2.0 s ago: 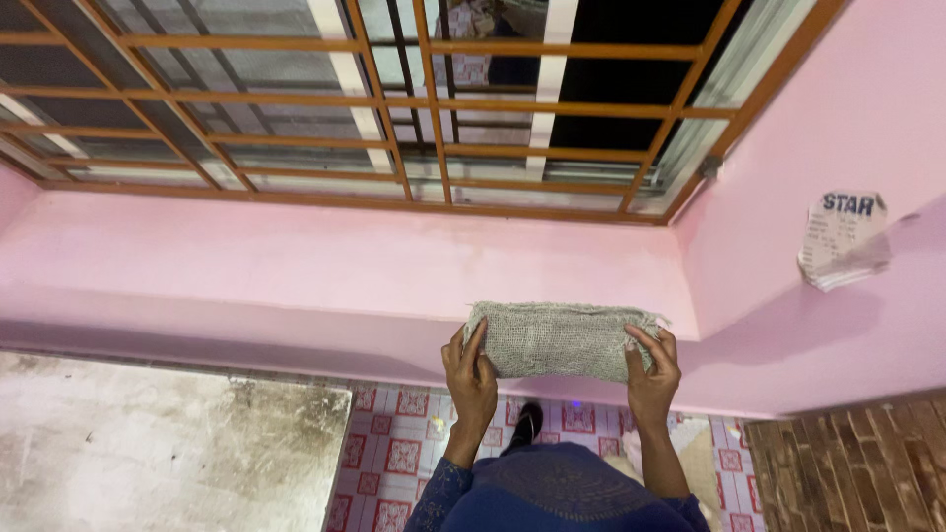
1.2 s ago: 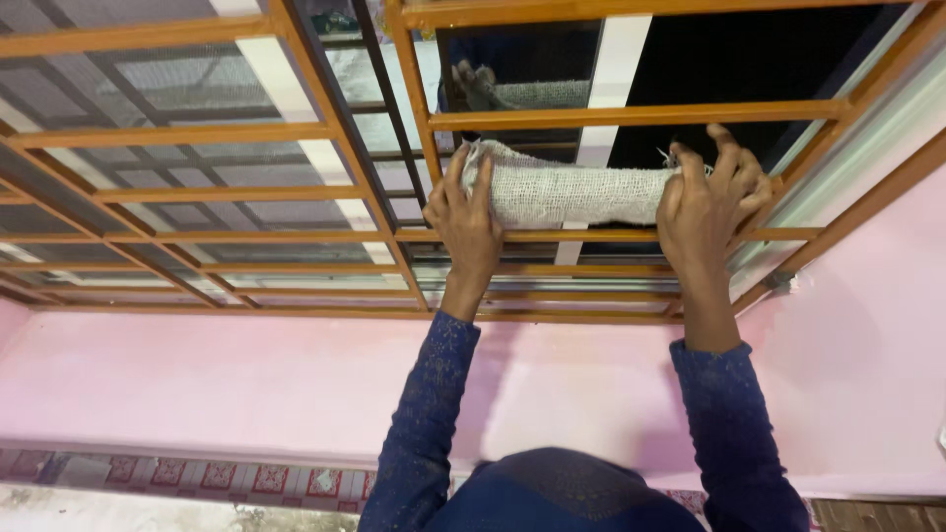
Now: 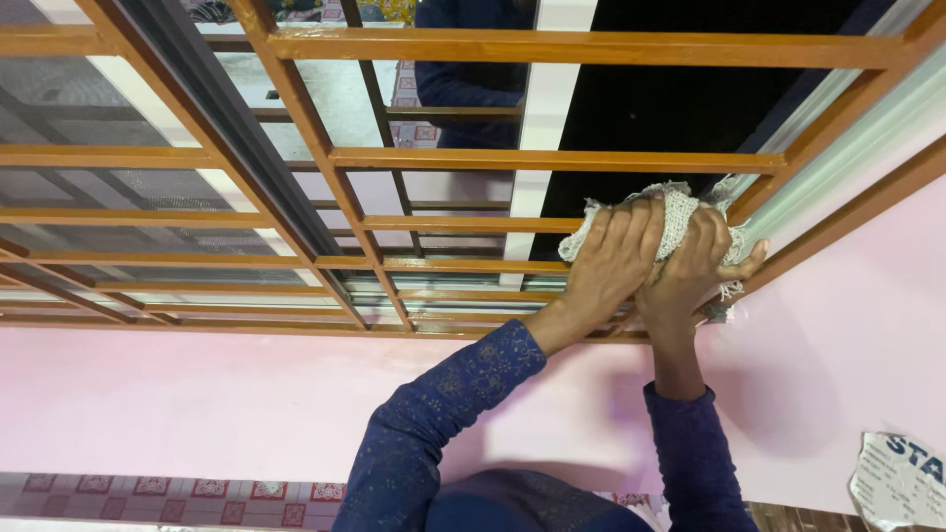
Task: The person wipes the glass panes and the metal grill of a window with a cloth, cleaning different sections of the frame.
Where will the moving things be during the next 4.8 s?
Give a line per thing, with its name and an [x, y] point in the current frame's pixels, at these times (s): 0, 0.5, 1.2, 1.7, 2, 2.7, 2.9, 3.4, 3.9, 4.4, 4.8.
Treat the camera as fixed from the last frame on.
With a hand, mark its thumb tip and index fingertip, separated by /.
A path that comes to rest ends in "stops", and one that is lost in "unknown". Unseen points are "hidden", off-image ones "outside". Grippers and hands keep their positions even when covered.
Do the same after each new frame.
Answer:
grey woven cloth: [662, 226] [498, 218] [631, 233] [548, 274] [428, 267] [634, 272] [620, 277] [447, 301] [485, 304] [592, 306] [470, 313]
left hand: [638, 235]/[650, 194] [444, 242]/[469, 197] [584, 246]/[613, 213] [500, 286]/[510, 248] [412, 288]/[409, 261] [621, 293]/[628, 258] [588, 299]/[606, 269] [422, 321]/[426, 291] [464, 317]/[473, 290] [570, 324]/[589, 288] [437, 352]/[438, 312]
right hand: [659, 233]/[684, 213] [528, 250]/[522, 206] [651, 262]/[657, 215] [572, 306]/[574, 253] [448, 303]/[437, 255] [629, 307]/[655, 265] [617, 318]/[646, 273] [463, 332]/[453, 289] [501, 326]/[497, 290] [600, 330]/[613, 290] [494, 344]/[485, 309]

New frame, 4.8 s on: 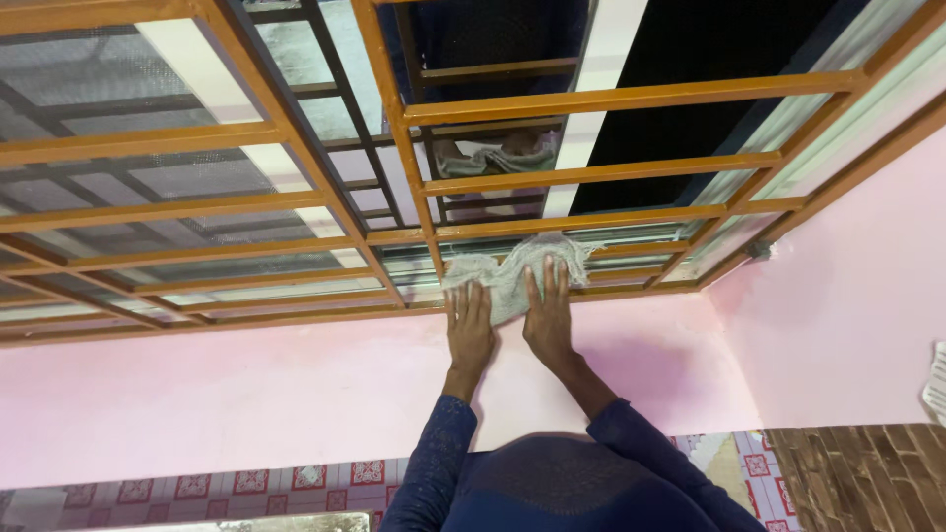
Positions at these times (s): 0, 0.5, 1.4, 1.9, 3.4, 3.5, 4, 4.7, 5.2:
grey woven cloth: [511, 278] [554, 297] [711, 299] [747, 200] [557, 174] [606, 175] [646, 174] [463, 217] [502, 234]
left hand: [481, 321]/[479, 281] [540, 319]/[544, 279] [683, 344]/[708, 296] [731, 272]/[763, 217] [504, 230]/[511, 211] [545, 210]/[577, 186] [577, 236]/[607, 210] [413, 301]/[424, 260] [507, 282]/[497, 262]
right hand: [539, 306]/[529, 271] [578, 309]/[563, 278] [716, 347]/[733, 297] [716, 239]/[753, 195] [549, 220]/[539, 169] [607, 212]/[614, 161] [607, 184]/[644, 152] [441, 253]/[443, 210] [507, 269]/[508, 233]

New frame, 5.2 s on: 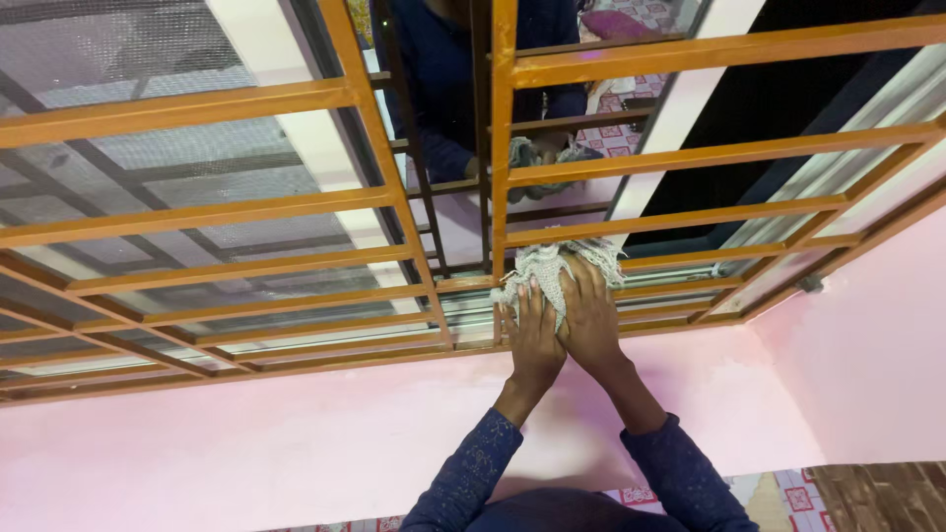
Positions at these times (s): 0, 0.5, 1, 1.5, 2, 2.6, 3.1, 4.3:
grey woven cloth: [554, 273] [743, 250] [628, 296] [542, 307] [658, 318] [544, 333] [617, 326] [530, 357]
left hand: [560, 321]/[549, 301] [725, 287]/[737, 257] [595, 318]/[605, 284] [522, 347]/[529, 315] [638, 336]/[649, 314] [518, 366]/[526, 331] [593, 352]/[601, 321] [499, 396]/[506, 367]
right hand: [562, 308]/[563, 273] [728, 280]/[765, 240] [617, 317]/[632, 278] [537, 322]/[553, 294] [652, 339]/[668, 308] [542, 357]/[544, 326] [616, 351]/[620, 317] [538, 382]/[525, 358]

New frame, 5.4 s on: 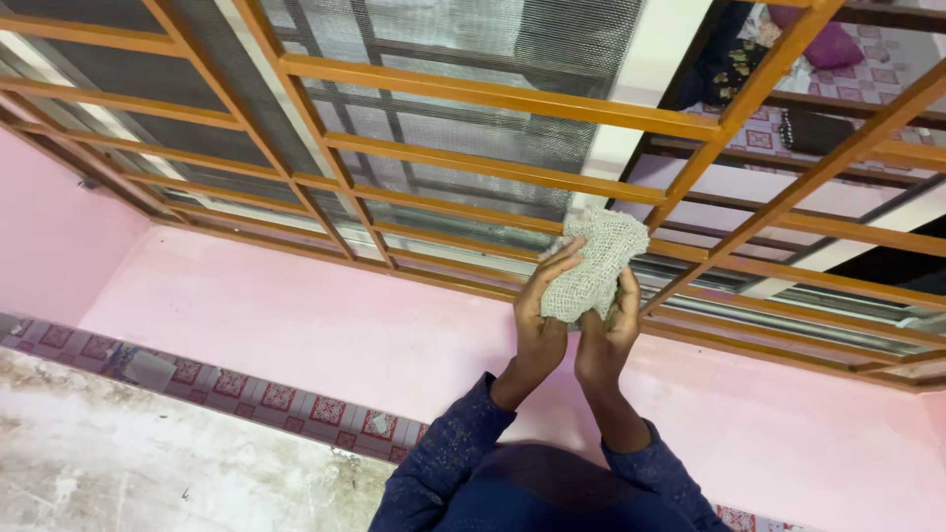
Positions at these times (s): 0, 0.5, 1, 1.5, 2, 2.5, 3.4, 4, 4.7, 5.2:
grey woven cloth: [591, 263] [496, 167] [403, 150] [619, 186] [453, 206] [453, 200] [570, 228] [574, 228] [420, 249] [509, 264]
left hand: [578, 291]/[585, 257] [425, 198]/[445, 141] [395, 180]/[371, 130] [564, 224]/[595, 181] [397, 224]/[407, 182] [431, 210]/[421, 180] [558, 240]/[554, 211] [548, 255]/[555, 216] [400, 269]/[396, 235] [477, 283]/[492, 250]
right hand: [591, 303]/[622, 255] [513, 235]/[501, 178] [413, 200]/[405, 141] [634, 247]/[631, 207] [471, 249]/[454, 204] [458, 260]/[455, 202] [570, 269]/[580, 226] [560, 262]/[589, 219] [415, 280]/[404, 244] [507, 287]/[512, 252]

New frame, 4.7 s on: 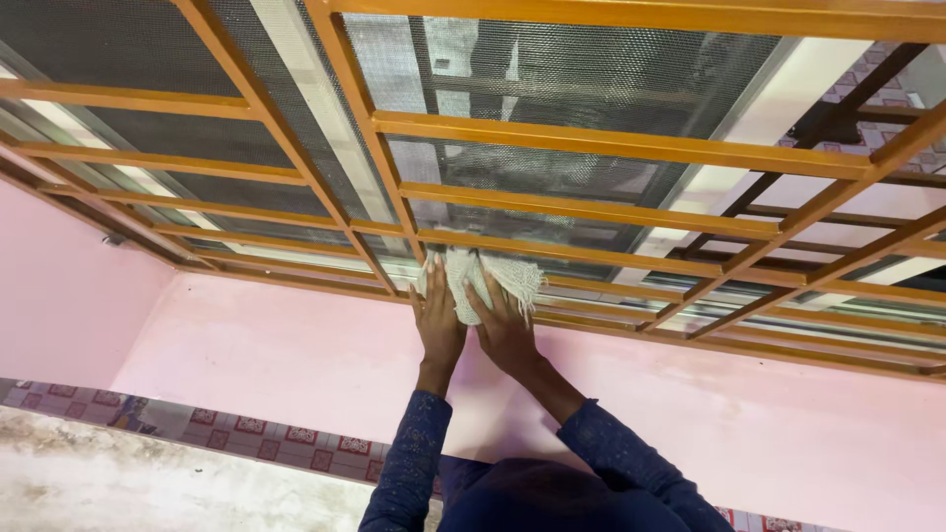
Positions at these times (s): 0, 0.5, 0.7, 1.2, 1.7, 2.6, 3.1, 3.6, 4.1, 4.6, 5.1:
grey woven cloth: [476, 285] [571, 295] [652, 307] [528, 307] [494, 303] [711, 397] outside outside outside outside hidden
left hand: [452, 305]/[448, 272] [535, 316]/[551, 281] [619, 330]/[632, 305] [490, 327]/[509, 294] [467, 331]/[467, 284] [704, 423]/[714, 398] [786, 528]/[803, 517] outside outside outside unknown
right hand: [476, 319]/[465, 284] [570, 320]/[575, 283] [645, 337]/[658, 304] [537, 326]/[536, 295] [510, 331]/[505, 288] [731, 418]/[721, 390] outside outside outside outside outside

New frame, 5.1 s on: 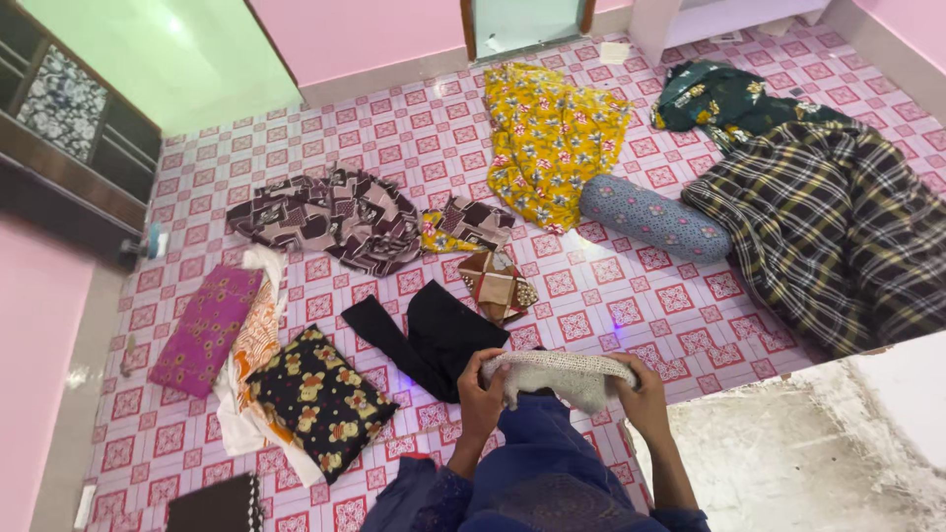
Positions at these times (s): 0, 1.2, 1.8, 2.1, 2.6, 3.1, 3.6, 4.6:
grey woven cloth: [556, 377] [910, 150] outside outside outside outside outside outside
left hand: [506, 363]/[501, 354] [901, 99]/[893, 103] outside outside outside outside outside outside
right hand: [614, 374]/[608, 356] outside outside outside outside outside outside outside

